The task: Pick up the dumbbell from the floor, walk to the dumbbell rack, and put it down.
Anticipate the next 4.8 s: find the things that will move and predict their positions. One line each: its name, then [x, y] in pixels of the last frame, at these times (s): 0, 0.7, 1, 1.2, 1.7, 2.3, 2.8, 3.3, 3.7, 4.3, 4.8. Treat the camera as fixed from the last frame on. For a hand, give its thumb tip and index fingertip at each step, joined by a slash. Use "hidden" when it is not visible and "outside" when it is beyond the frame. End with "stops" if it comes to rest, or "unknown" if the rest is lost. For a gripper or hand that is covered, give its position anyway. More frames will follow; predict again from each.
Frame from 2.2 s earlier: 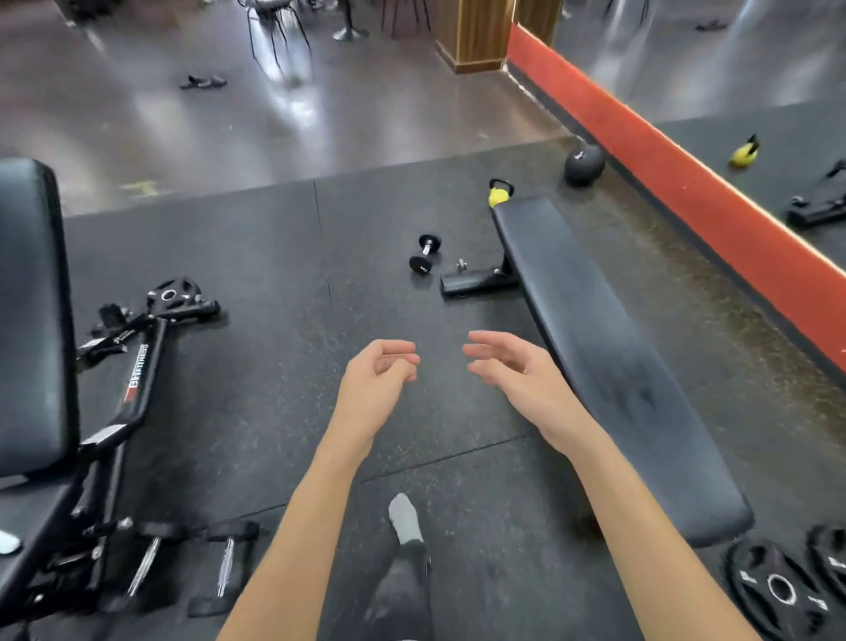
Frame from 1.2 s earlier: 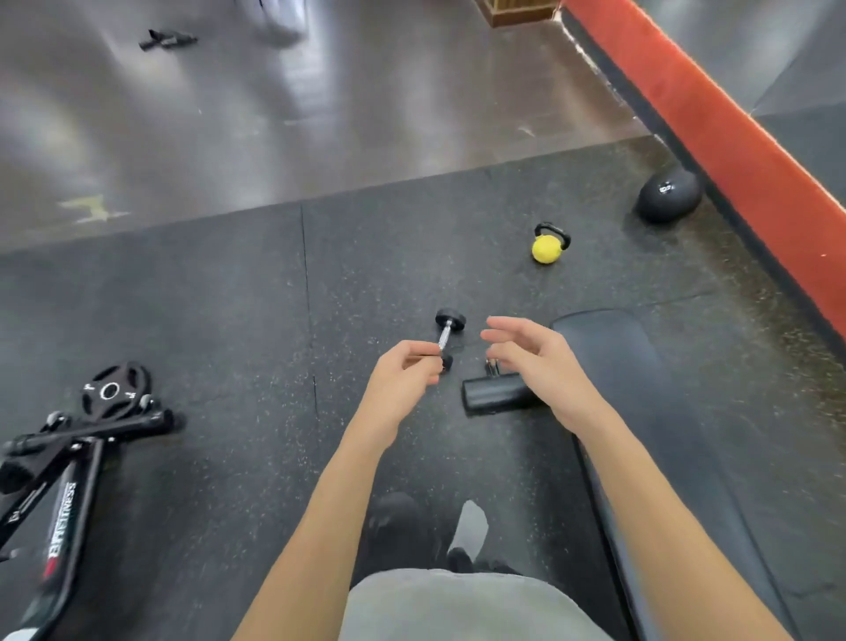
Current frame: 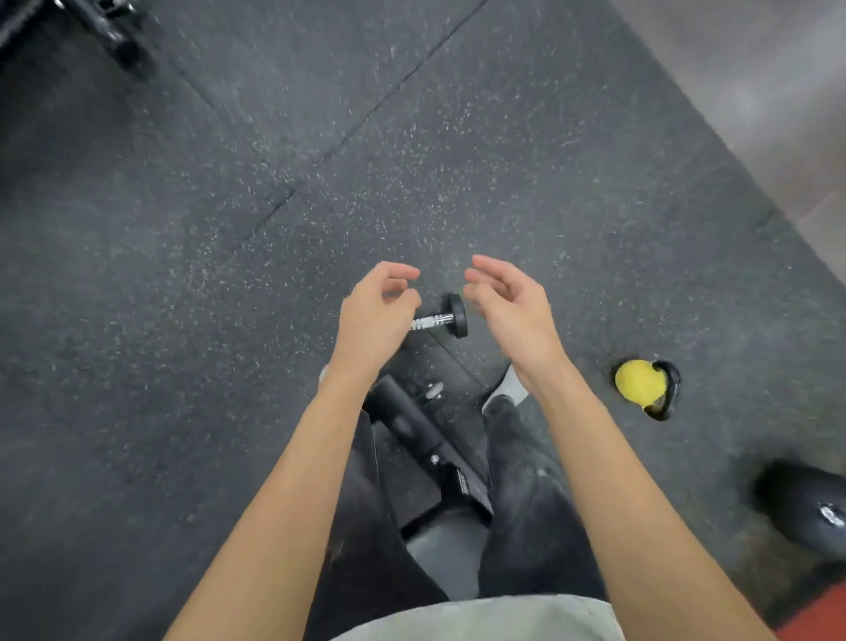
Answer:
small black dumbbell with chrome handle: [426, 321] [427, 325] [425, 320] [412, 308] outside hidden hidden hidden hidden outside outside
left hand: [413, 296]/[422, 273] [409, 335]/[390, 330] [405, 333]/[395, 323] [388, 321]/[378, 310] outside unknown
right hand: [468, 290]/[468, 261] [447, 323]/[455, 314] [453, 323]/[455, 314] [448, 312]/[447, 301] [90, 358]/[8, 320] unknown

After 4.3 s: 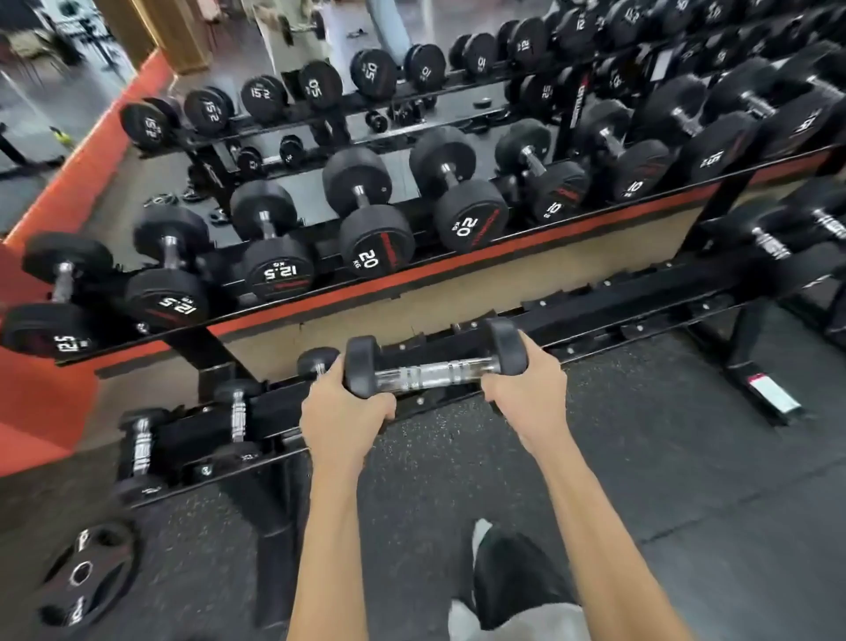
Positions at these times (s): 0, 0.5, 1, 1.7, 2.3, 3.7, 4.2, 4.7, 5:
small black dumbbell with chrome handle: [435, 374] [404, 281] [399, 311] [413, 348] [414, 342] hidden hidden hidden hidden
left hand: [393, 404]/[376, 381] [378, 301]/[376, 286] [382, 313]/[402, 303] [400, 337]/[416, 328] [448, 340]/[458, 338] outside unknown
right hand: [488, 383]/[483, 348] [444, 316]/[446, 300] [409, 350]/[424, 352] [411, 377]/[422, 388] [465, 382]/[469, 384] outside unknown

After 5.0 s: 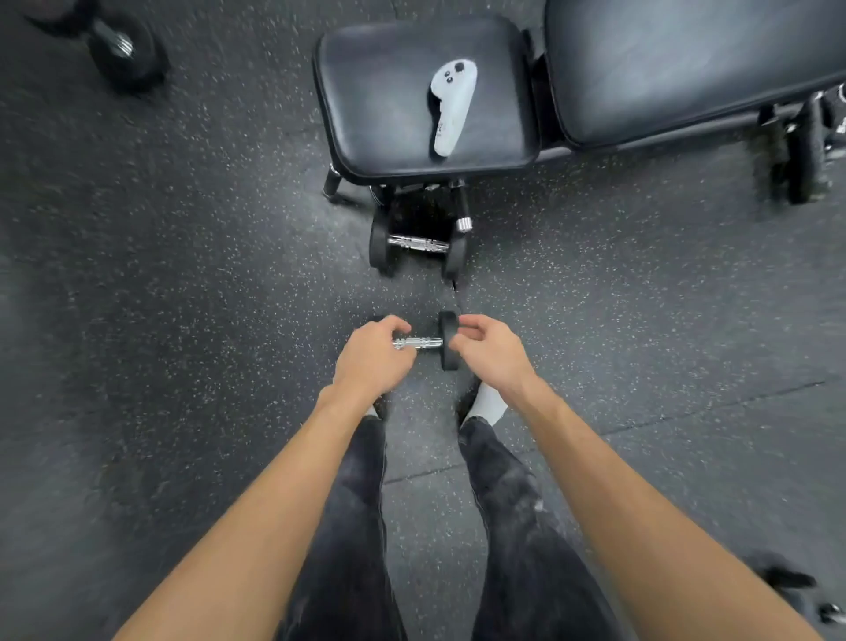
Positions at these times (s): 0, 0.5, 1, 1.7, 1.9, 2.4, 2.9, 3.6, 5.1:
black 7.5 kg dumbbell with chrome handle: [416, 342] [415, 346] [413, 349] [386, 312] [260, 319] hidden hidden hidden outside
left hand: [411, 350]/[413, 331] [403, 343]/[382, 312] [389, 353]/[368, 331] [346, 356]/[319, 330] [19, 589]/outside unknown
right hand: [452, 341]/[457, 319] [429, 348]/[454, 319] [436, 348]/[450, 329] [438, 334]/[437, 294] [452, 449]/[494, 285] unknown

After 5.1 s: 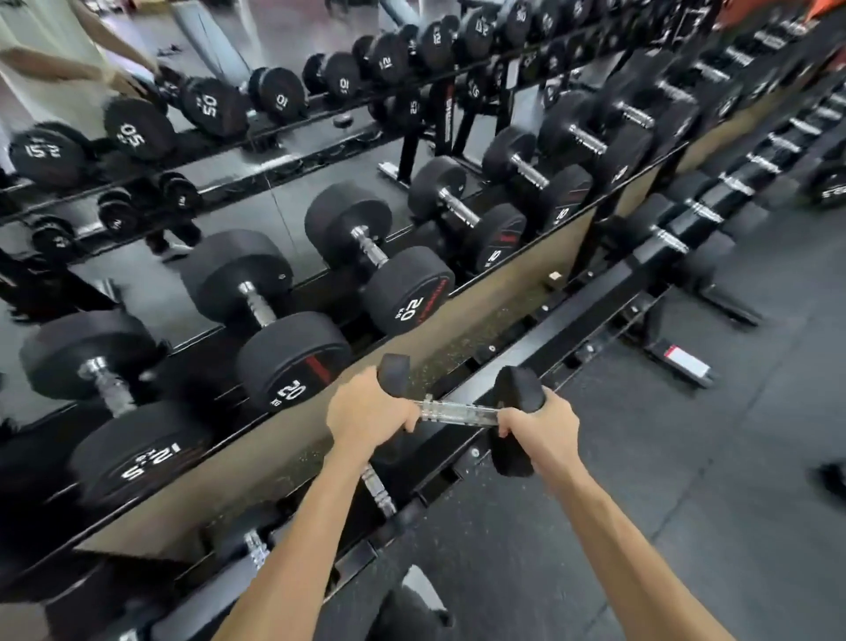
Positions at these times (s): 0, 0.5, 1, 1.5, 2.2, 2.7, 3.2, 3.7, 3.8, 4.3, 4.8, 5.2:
left hand: [418, 418]/[398, 390] [426, 417]/[424, 392] [437, 391]/[443, 370] [489, 381]/[492, 370] outside outside outside outside outside outside outside outside
right hand: [499, 422]/[511, 408] [488, 435]/[497, 432] [477, 431]/[494, 432] [544, 426]/[545, 428] outside outside outside outside outside outside outside outside

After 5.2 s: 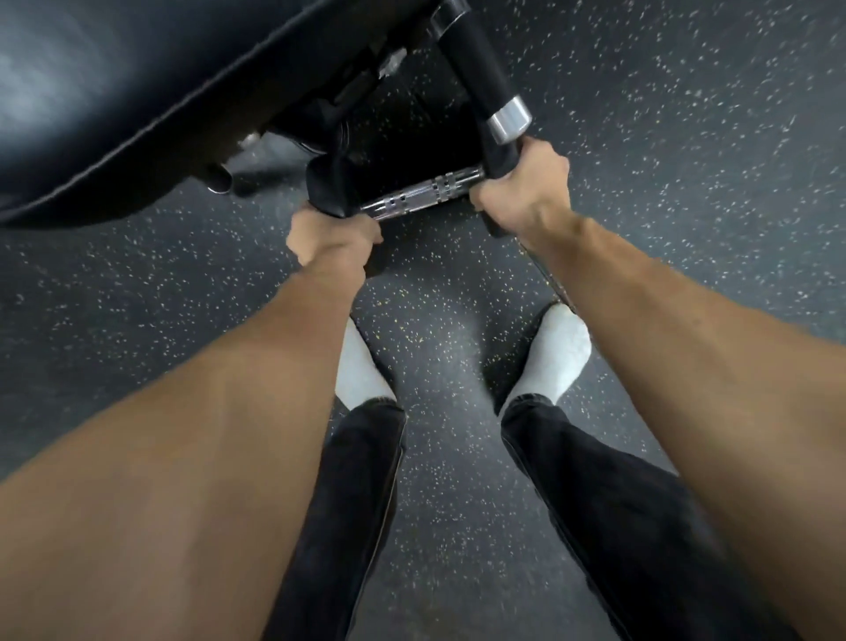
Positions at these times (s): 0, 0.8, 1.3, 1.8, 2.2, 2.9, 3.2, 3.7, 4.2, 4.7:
black 7.5 kg dumbbell with chrome handle: [420, 196] outside hidden hidden hidden hidden outside outside outside outside
left hand: [379, 229]/[342, 212] outside unknown

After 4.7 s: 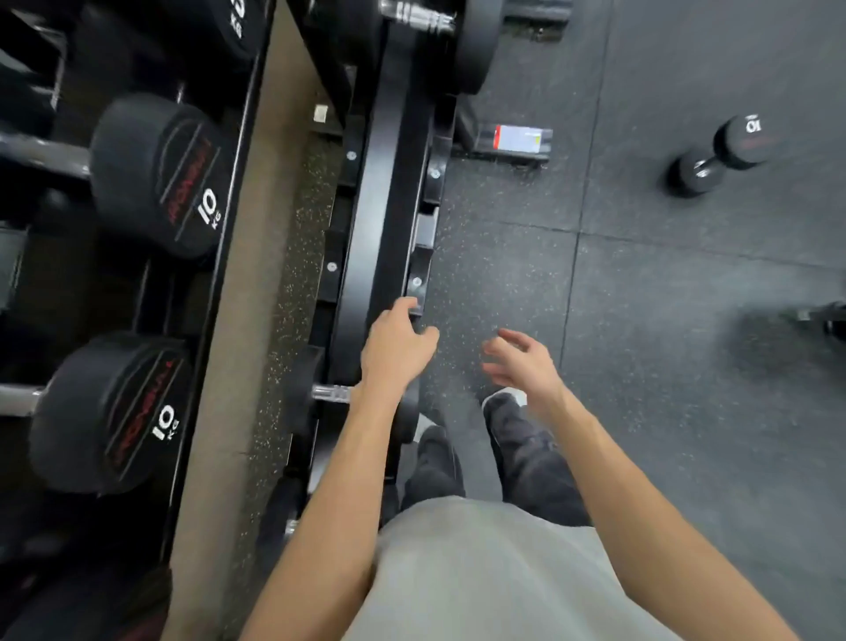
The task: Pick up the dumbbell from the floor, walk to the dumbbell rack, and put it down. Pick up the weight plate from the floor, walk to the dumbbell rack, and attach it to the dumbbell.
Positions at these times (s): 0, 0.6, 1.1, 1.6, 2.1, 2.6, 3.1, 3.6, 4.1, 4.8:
black 10 kg dumbbell with red lettering: [719, 157] [719, 157] [719, 157] [719, 157] [719, 157] [719, 157] [725, 164] [735, 148] [830, 99] [710, 187]
left hand: [432, 329]/[417, 300] outside outside outside outside [829, 48]/[821, 44] [740, 119]/[716, 150] [753, 103]/[735, 130] outside [751, 143]/[728, 169]
right hand: [486, 345]/[496, 334] outside outside outside outside outside/[840, 37] [739, 118]/[734, 128] [749, 104]/[745, 124] outside [743, 141]/[714, 161]

